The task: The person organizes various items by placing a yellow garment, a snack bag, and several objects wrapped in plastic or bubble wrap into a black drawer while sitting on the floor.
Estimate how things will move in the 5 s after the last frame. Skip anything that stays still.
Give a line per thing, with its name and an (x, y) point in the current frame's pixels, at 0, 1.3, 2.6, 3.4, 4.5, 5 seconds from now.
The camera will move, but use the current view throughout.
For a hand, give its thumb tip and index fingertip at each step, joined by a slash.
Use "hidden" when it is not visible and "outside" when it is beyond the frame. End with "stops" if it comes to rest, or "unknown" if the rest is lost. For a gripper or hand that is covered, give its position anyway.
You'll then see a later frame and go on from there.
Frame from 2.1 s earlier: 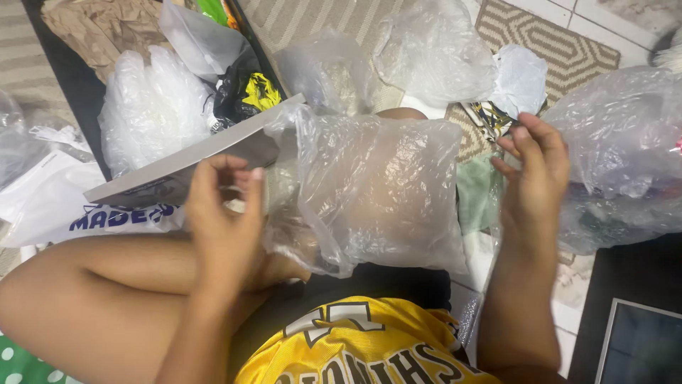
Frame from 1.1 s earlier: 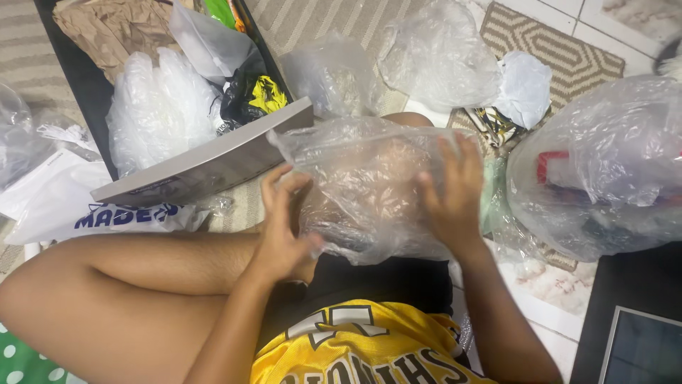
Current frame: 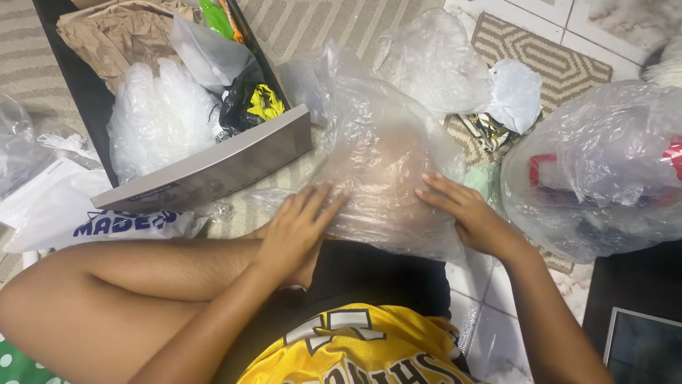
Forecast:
clear plastic bag: (378, 171) (381, 187) (390, 198) (361, 189) (348, 169) (362, 115)
left hand: (314, 231)/(342, 192) (396, 249)/(395, 189) (339, 190)/(337, 162) (433, 263)/(431, 228) (340, 154)/(344, 130) (325, 99)/(327, 85)
right hand: (462, 216)/(420, 196) (459, 211)/(448, 205) (461, 198)/(454, 206) (368, 187)/(385, 169) (352, 198)/(348, 153) (379, 99)/(375, 81)

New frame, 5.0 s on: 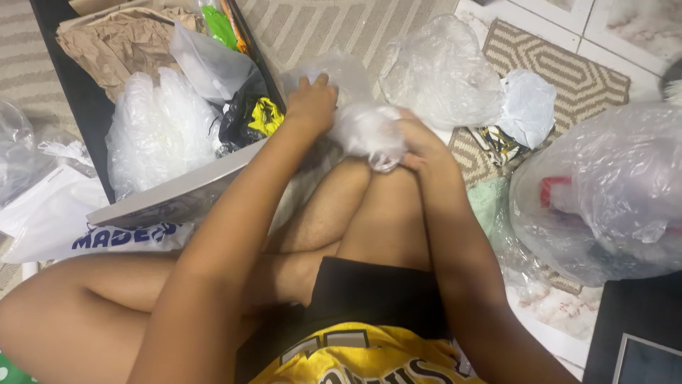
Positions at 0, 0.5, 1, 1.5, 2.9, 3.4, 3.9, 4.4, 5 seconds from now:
clear plastic bag: (370, 132) (343, 84) hidden hidden hidden hidden hidden hidden hidden
clear plastic bag: (442, 75) (442, 75) (442, 75) (442, 75) (418, 65) (316, 164) (288, 210) (297, 225) (198, 228)
clear bag stuffed with plastic bags: (330, 83) (331, 92) (323, 89) (315, 77) (313, 113) stops
left hand: (332, 116)/(335, 101) (320, 100)/(329, 79) (336, 105)/(342, 71) (332, 101)/(340, 78) (348, 83)/(334, 43) (237, 148)/(251, 130) (283, 289)/(253, 244) (239, 251)/(254, 245) (129, 272)/(146, 262)
right hand: (388, 117)/(384, 98) (347, 88)/(349, 68) (336, 68)/(339, 70) (324, 83)/(317, 84) (468, 109)/(482, 92) (413, 186)/(415, 144) (319, 220)/(315, 200) (336, 232)/(332, 206) (296, 208)/(289, 177)

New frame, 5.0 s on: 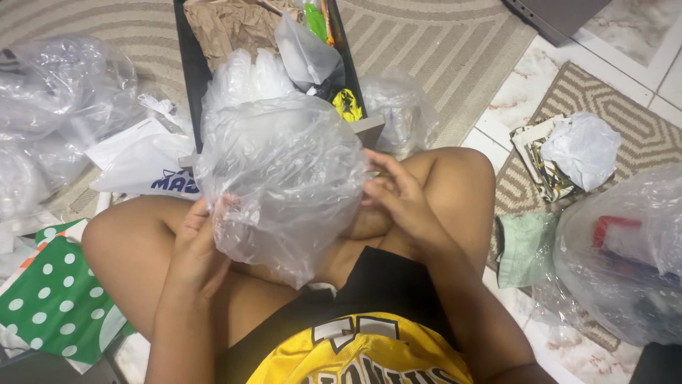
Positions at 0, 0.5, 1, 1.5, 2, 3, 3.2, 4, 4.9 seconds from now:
clear plastic bag: (282, 181) (342, 165) (397, 218) (404, 214) (420, 206) (422, 198) (426, 200) (426, 193) (445, 188)
left hand: (222, 204)/(236, 199) (209, 212)/(210, 207) (293, 240)/(302, 227) (255, 218)/(259, 205) (298, 220)/(305, 204) (384, 205)/(389, 199) (396, 189)/(395, 188) (384, 212)/(391, 199) (413, 186)/(425, 143)
right hand: (370, 184)/(367, 156) (480, 158)/(482, 147) (516, 185)/(521, 155) (534, 165)/(537, 154) (513, 202)/(511, 188) (510, 224)/(502, 226) (498, 234)/(508, 213) (489, 236)/(486, 209) (515, 185)/(514, 196)

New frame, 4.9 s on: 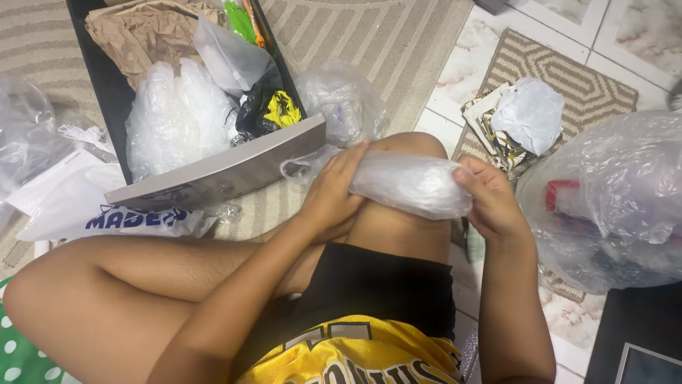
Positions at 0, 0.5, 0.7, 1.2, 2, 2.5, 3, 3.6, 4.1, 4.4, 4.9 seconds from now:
clear plastic bag: (396, 183) (359, 152) (377, 155) (450, 100) (406, 97) (417, 77) (364, 125) hidden hidden hidden hidden
clear bag stuffed with plastic bags: (339, 102) (339, 102) (339, 102) (339, 102) (339, 102) (339, 102) (347, 93) (340, 87) (339, 77) (343, 86) (342, 83)
left hand: (361, 189)/(366, 143) (344, 128)/(358, 111) (358, 124)/(366, 110) (370, 98)/(371, 53) (394, 81)/(399, 80) (410, 85)/(398, 58) (345, 111)/(345, 94) (354, 119)/(360, 61) (344, 125)/(369, 77) (350, 131)/(378, 92) (345, 117)/(365, 74)
right hand: (459, 173)/(461, 183) (392, 177)/(385, 161) (431, 181)/(399, 127) (457, 135)/(451, 120) (409, 132)/(410, 102) (411, 100)/(459, 55) (385, 144)/(362, 117) (357, 80)/(350, 80) (341, 62)/(344, 57) (319, 101)/(329, 79) (343, 100)/(341, 94)

